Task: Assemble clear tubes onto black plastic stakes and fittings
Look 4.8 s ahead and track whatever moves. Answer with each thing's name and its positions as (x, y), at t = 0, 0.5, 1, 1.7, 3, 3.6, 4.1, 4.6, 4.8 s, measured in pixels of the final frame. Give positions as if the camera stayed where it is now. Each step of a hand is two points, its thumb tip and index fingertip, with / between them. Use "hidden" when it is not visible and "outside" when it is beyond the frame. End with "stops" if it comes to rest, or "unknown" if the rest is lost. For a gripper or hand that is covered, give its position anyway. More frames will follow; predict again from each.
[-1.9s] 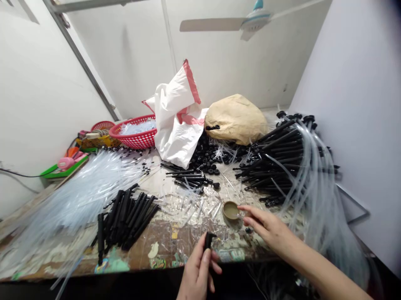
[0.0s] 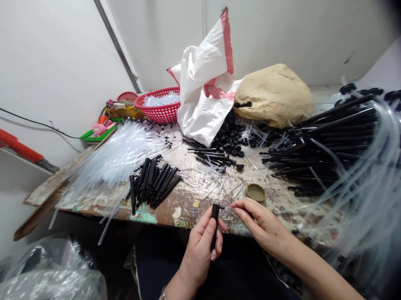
black plastic stake: (214, 223) (214, 225) (215, 228) (146, 179) hidden hidden hidden hidden hidden
short clear tube: (228, 207) (227, 213) (226, 219) hidden hidden hidden hidden hidden hidden
black plastic stake: hidden hidden hidden hidden (208, 191) (203, 197) (211, 204) stops
short clear tube: hidden hidden hidden hidden hidden (236, 166) (256, 190) (228, 186) (226, 184)
left hand: (216, 217)/(222, 208) (216, 221)/(226, 220) (217, 228)/(222, 216) (153, 174)/(152, 171) (205, 197)/(209, 183) (206, 187)/(206, 179) (216, 194)/(214, 180) stops
right hand: (237, 209)/(230, 212) (235, 215)/(229, 220) (230, 222)/(226, 228) (226, 221)/(220, 224) (216, 182)/(219, 196) (239, 166)/(235, 172) (262, 188)/(261, 193) (235, 186)/(232, 188) (234, 185)/(230, 185)

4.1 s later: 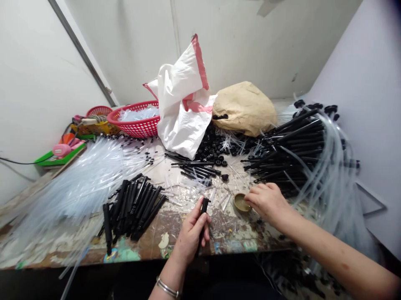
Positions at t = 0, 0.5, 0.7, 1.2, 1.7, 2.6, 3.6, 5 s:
black plastic stake: (201, 225) (200, 225) (200, 225) (200, 225) (201, 225) (198, 226) (200, 224) (122, 188)
short clear tube: (244, 201) (217, 203) (214, 201) (212, 202) (213, 203) (211, 201) (211, 206) hidden
left hand: (205, 214)/(202, 197) (203, 214)/(202, 199) (203, 214)/(202, 201) (204, 215)/(201, 201) (205, 216)/(201, 201) (202, 216)/(199, 201) (205, 216)/(204, 202) (132, 183)/(122, 175)
right hand: (248, 199)/(249, 204) (223, 203)/(220, 204) (222, 201)/(219, 202) (220, 202)/(217, 203) (218, 203)/(215, 204) (219, 202)/(216, 203) (215, 207)/(214, 214) (213, 186)/(210, 189)

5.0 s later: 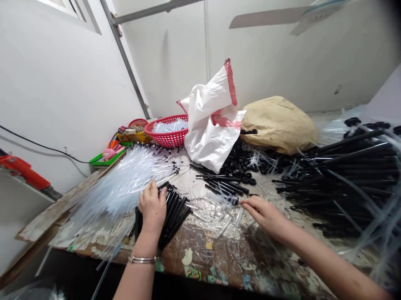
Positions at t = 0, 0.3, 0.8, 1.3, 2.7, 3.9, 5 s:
black plastic stake: hidden (220, 179) (229, 186) (231, 225) (204, 228) (224, 243) (222, 243)
short clear tube: hidden hidden hidden hidden (234, 188) (279, 228) (238, 220)
left hand: (163, 188)/(156, 180) (199, 213)/(199, 200) (212, 222)/(216, 214) (225, 234)/(218, 212) (204, 216)/(203, 205) (229, 229)/(225, 213) (226, 229)/(226, 216)
right hand: (243, 204)/(238, 206) (233, 182)/(230, 182) (237, 189)/(239, 189) (236, 217)/(247, 231) (240, 189)/(236, 188) (285, 230)/(287, 235) (244, 222)/(240, 225)

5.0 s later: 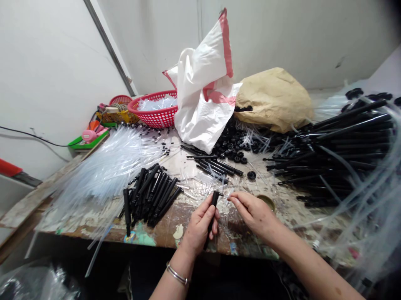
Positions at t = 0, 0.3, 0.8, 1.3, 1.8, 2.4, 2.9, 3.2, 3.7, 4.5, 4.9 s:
black plastic stake: (211, 219) (211, 220) (212, 220) (212, 216) (131, 181) hidden hidden hidden hidden hidden hidden
black plastic stake: hidden hidden hidden hidden (230, 167) (230, 166) (223, 179) (214, 211) (191, 212) (223, 215) (221, 216)
short clear tube: hidden hidden hidden hidden hidden hidden hidden hidden (216, 196) (264, 199) (264, 199)
left hand: (215, 207)/(215, 194) (215, 207)/(215, 195) (218, 209)/(220, 196) (217, 209)/(218, 196) (136, 171)/(139, 168) (160, 177)/(158, 167) (206, 204)/(207, 189) (211, 216)/(213, 199) (197, 201)/(191, 190) (225, 203)/(222, 189) (225, 204)/(222, 191)
right hand: (232, 199)/(228, 202) (232, 200)/(228, 202) (230, 200)/(228, 207) (229, 198)/(224, 199) (243, 210)/(236, 214) (239, 174)/(237, 171) (245, 173)/(242, 182) (228, 196)/(225, 210) (219, 199)/(217, 201) (271, 198)/(268, 202) (270, 199)/(269, 205)

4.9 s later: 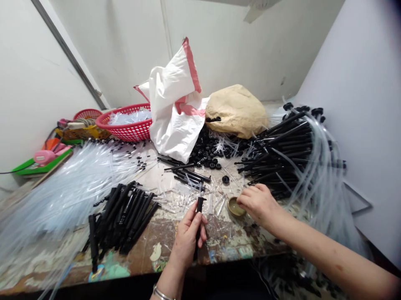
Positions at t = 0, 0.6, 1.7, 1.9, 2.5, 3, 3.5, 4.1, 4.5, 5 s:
black plastic stake: (198, 227) (199, 227) (195, 228) (194, 228) (195, 228) (197, 228) (197, 231) (111, 209) (110, 207) hidden
short clear tube: (237, 203) (243, 205) (207, 203) (207, 202) (209, 202) (209, 204) (210, 206) hidden hidden hidden
left hand: (202, 213)/(200, 201) (201, 212)/(195, 197) (197, 213)/(197, 200) (195, 212)/(196, 200) (196, 213)/(197, 200) (198, 214)/(200, 201) (201, 215)/(202, 202) (116, 198)/(113, 193) (112, 190)/(104, 188) (176, 212)/(174, 200)
right hand: (242, 202)/(243, 208) (247, 202)/(246, 207) (214, 204)/(210, 208) (215, 204)/(211, 206) (214, 204)/(210, 207) (214, 205)/(211, 210) (213, 206)/(210, 212) (223, 223)/(213, 221) (227, 216)/(219, 218) (209, 181)/(203, 181)

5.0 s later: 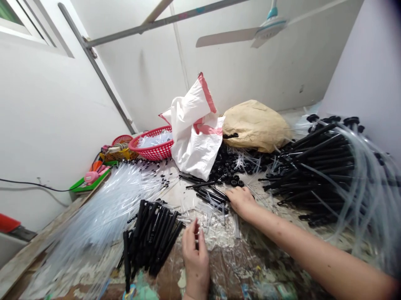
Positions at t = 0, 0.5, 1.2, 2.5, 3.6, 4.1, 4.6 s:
black plastic stake: (219, 193) (222, 213) (191, 240) (207, 245) (209, 255) (210, 258) (210, 260)
short clear tube: hidden hidden (210, 198) (272, 227) (223, 230) stops
left hand: (201, 233)/(198, 220) (206, 239)/(193, 221) (189, 232)/(190, 224) (207, 233)/(202, 218) (212, 242)/(209, 225) (215, 245)/(213, 226) (216, 246)/(214, 227)
right hand: (232, 200)/(226, 199) (233, 202)/(229, 207) (212, 203)/(212, 204) (278, 223)/(278, 229) (229, 233)/(225, 235) (230, 233)/(225, 234) (229, 235)/(226, 241)

